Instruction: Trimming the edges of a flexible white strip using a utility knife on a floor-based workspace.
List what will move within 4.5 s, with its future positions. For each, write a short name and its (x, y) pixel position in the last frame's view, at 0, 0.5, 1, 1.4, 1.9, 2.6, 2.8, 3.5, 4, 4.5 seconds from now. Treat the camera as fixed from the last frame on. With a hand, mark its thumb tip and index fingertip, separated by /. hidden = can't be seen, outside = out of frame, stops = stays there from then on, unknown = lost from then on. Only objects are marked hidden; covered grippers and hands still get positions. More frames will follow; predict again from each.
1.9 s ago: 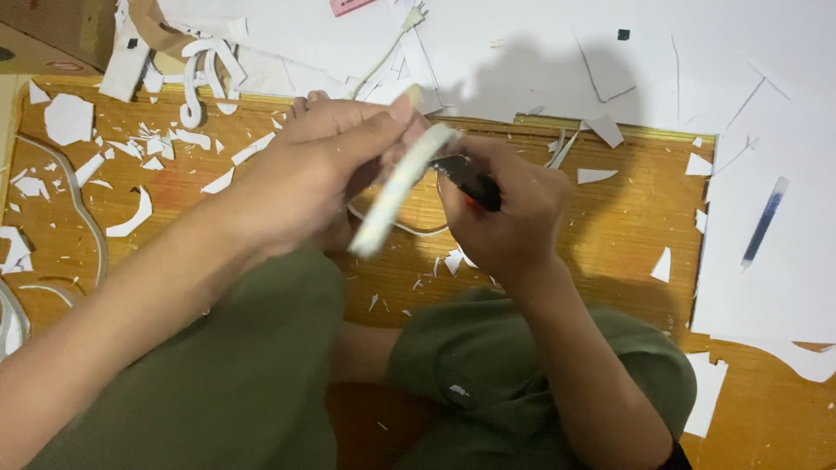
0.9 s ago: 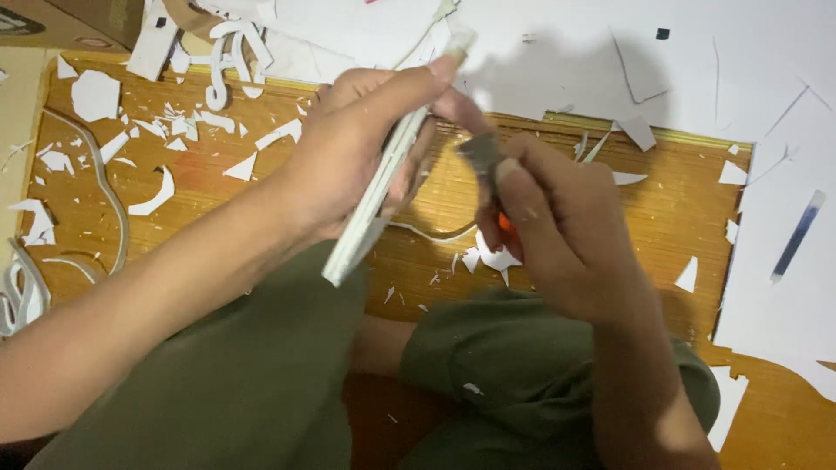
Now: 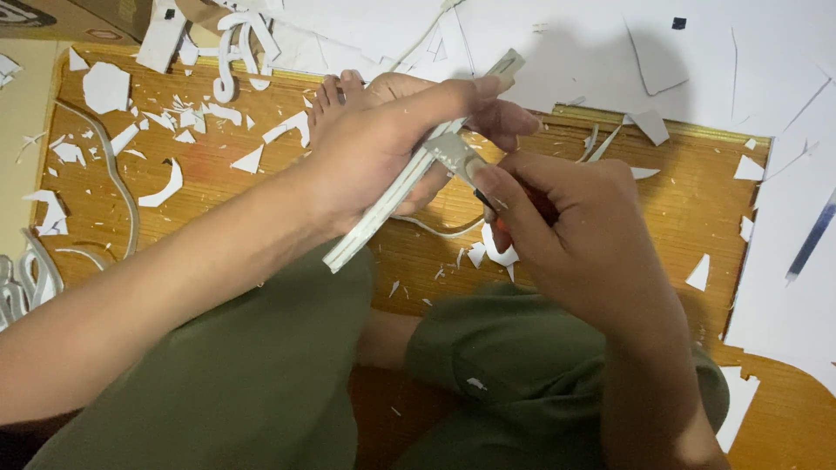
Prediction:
flexible white LED strip: (423, 159) (422, 165) (421, 169) (424, 164) (435, 157) (429, 173) (420, 164) (410, 190) (427, 165) (418, 174)
orange and black utility knife: (496, 198) (496, 202) (497, 202) (492, 201) (485, 205) (482, 207) (477, 207) (465, 220) (430, 260) (459, 219)
left hand: (470, 87)/(505, 149) (474, 90)/(498, 148) (482, 98)/(489, 157) (486, 102)/(498, 156) (486, 97)/(481, 170) (484, 102)/(476, 162) (470, 109)/(454, 161) (471, 145)/(428, 204) (473, 107)/(442, 182) (459, 104)/(432, 175)
right hand: (486, 177)/(491, 222) (476, 186)/(485, 230) (474, 190)/(496, 237) (465, 193)/(487, 229) (456, 192)/(475, 220) (448, 197)/(470, 230) (448, 202)/(480, 243) (443, 221)/(466, 249) (403, 269)/(411, 273) (440, 214)/(452, 235)

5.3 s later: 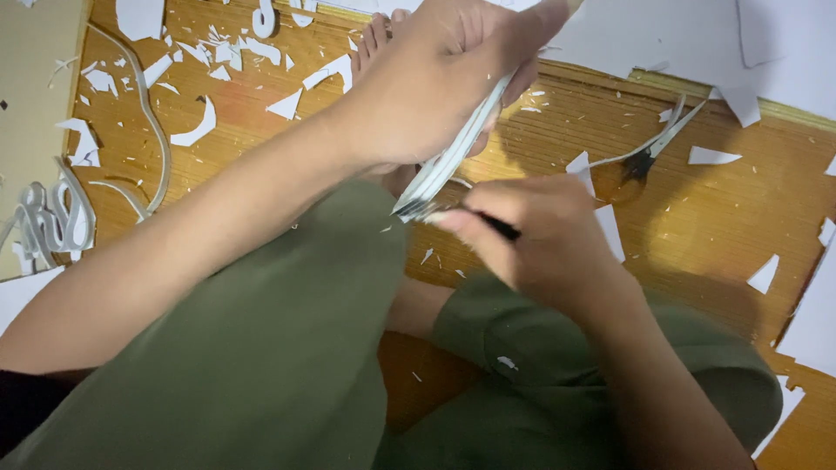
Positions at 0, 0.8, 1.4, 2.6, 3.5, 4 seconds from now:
flexible white LED strip: (478, 120) (471, 113) (441, 78) (494, 113) (455, 123) (454, 109)
orange and black utility knife: (483, 219) (478, 214) (497, 233) (528, 210) (525, 177) (519, 180)
left hand: (548, 16)/(491, 124) outside/(500, 98) outside/(469, 35) (513, 29)/(519, 73) outside/(521, 45) outside/(534, 40)
right hand: (444, 219)/(469, 236) (447, 212)/(467, 210) (478, 175)/(424, 210) (469, 188)/(464, 185) (508, 186)/(516, 200) (485, 181)/(478, 201)

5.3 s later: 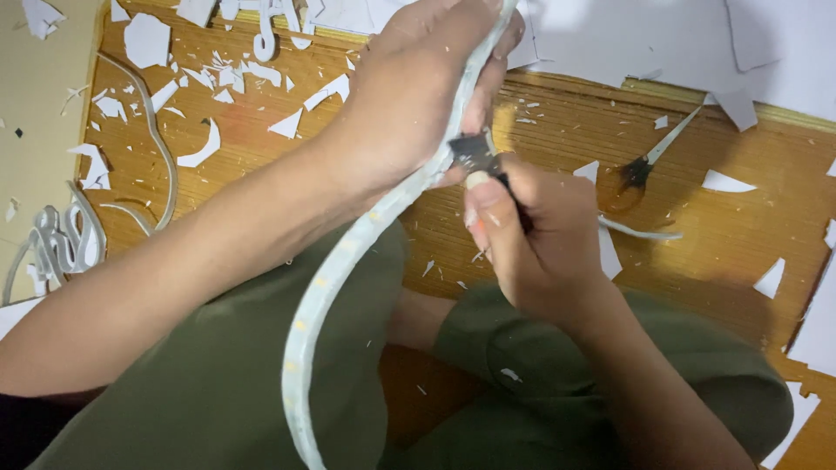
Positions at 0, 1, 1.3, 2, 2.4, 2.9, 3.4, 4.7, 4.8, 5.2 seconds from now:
flexible white LED strip: (452, 133) (447, 126) (442, 125) (437, 130) (440, 124) stops
orange and black utility knife: (502, 193) (484, 192) (483, 191) (473, 209) (483, 194) (485, 194) (477, 204) (454, 240) (455, 232) (451, 242)
left hand: (484, 6)/(518, 59) outside/(505, 54) outside/(504, 51) outside/(500, 55) outside/(506, 52) outside/(509, 50) (475, 2)/(500, 55) outside/(486, 49) outside/(491, 43) outside/(467, 37)
right hand: (480, 186)/(454, 204) (466, 185)/(469, 240) (467, 189)/(461, 235) (448, 207)/(460, 258) (463, 189)/(461, 239) (464, 188)/(465, 238) (449, 202)/(456, 246) (445, 203)/(444, 257) (441, 201)/(445, 254) (450, 197)/(440, 251)

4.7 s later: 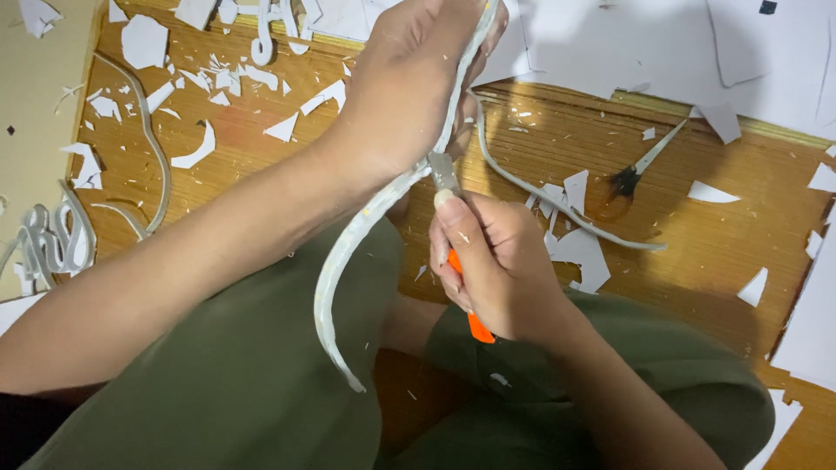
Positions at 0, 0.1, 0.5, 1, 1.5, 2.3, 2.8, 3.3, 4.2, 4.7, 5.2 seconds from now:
orange and black utility knife: (457, 245) (458, 238) (454, 248) (481, 215) (477, 222) (470, 212) (457, 221) (427, 251) (468, 213) (466, 230) (466, 220)
left hand: outside/(494, 62) outside/(498, 56) outside/(476, 50) (492, 3)/(512, 76) (487, 3)/(503, 76) (496, 8)/(514, 85) (499, 26)/(533, 87) (499, 19)/(517, 74) (481, 7)/(503, 62) outside/(472, 68) outside/(479, 60)
right hand: (448, 209)/(447, 262) (445, 208)/(447, 259) (454, 204)/(442, 257) (471, 194)/(475, 165) (467, 193)/(462, 237) (463, 189)/(461, 234) (432, 217)/(432, 248) (397, 250)/(412, 272) (448, 210)/(448, 249) (452, 208)/(449, 255) (445, 211)/(442, 248)

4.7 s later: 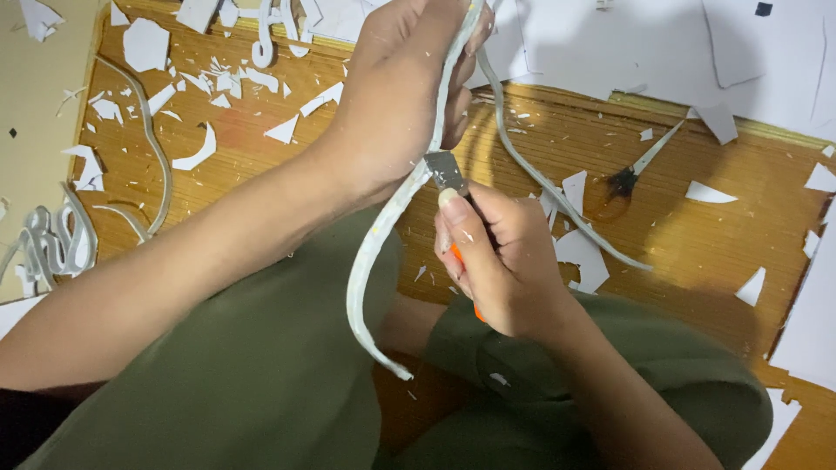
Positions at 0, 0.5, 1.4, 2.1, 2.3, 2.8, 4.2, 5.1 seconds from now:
flexible white LED strip: (438, 127) (436, 128) (436, 126) (458, 146) (465, 145) (469, 135) (499, 150) (507, 135)
orange and black utility knife: (465, 230) (465, 220) (478, 218) (545, 174) (546, 175) (529, 177) (514, 226) (522, 211)
left hand: outside/(471, 69) outside/(478, 61) (477, 19)/(492, 80) (509, 79)/(485, 141) (516, 83)/(488, 141) (527, 72)/(495, 149) (550, 72)/(547, 145) (566, 61)/(574, 153)
right hand: (451, 208)/(448, 255) (444, 211)/(442, 248) (479, 195)/(438, 184) (556, 139)/(526, 177) (556, 141)/(526, 180) (542, 151)/(507, 168) (526, 177)/(496, 236) (539, 172)/(498, 231)

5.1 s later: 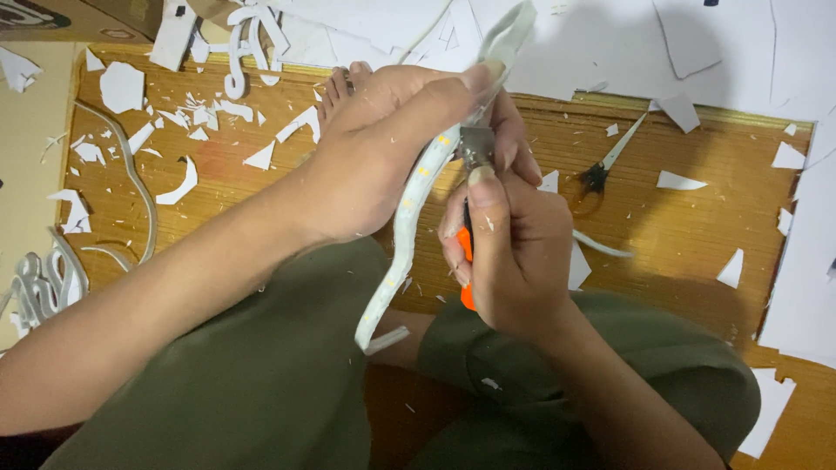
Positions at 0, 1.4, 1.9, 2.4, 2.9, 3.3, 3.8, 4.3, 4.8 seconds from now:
flexible white LED strip: (438, 154) (423, 150) (418, 158) (420, 162) (423, 154) (420, 147) (417, 145) (413, 149) (410, 156)
orange and black utility knife: (472, 222) (457, 203) (445, 211) (451, 208) (451, 202) (451, 195) (448, 195) (443, 196) (437, 203)
left hand: (477, 82)/(506, 164) (460, 85)/(473, 153) (473, 88)/(460, 176) (476, 90)/(466, 174) (459, 94)/(488, 119) (469, 90)/(476, 150) (464, 91)/(479, 149) (462, 92)/(466, 160) (465, 93)/(455, 162)
right hand: (481, 183)/(452, 243) (465, 190)/(454, 226) (447, 193)/(444, 237) (457, 192)/(454, 221) (453, 185)/(443, 207) (453, 179)/(446, 225) (450, 178)/(449, 225) (447, 183)/(441, 222) (436, 188)/(429, 214)

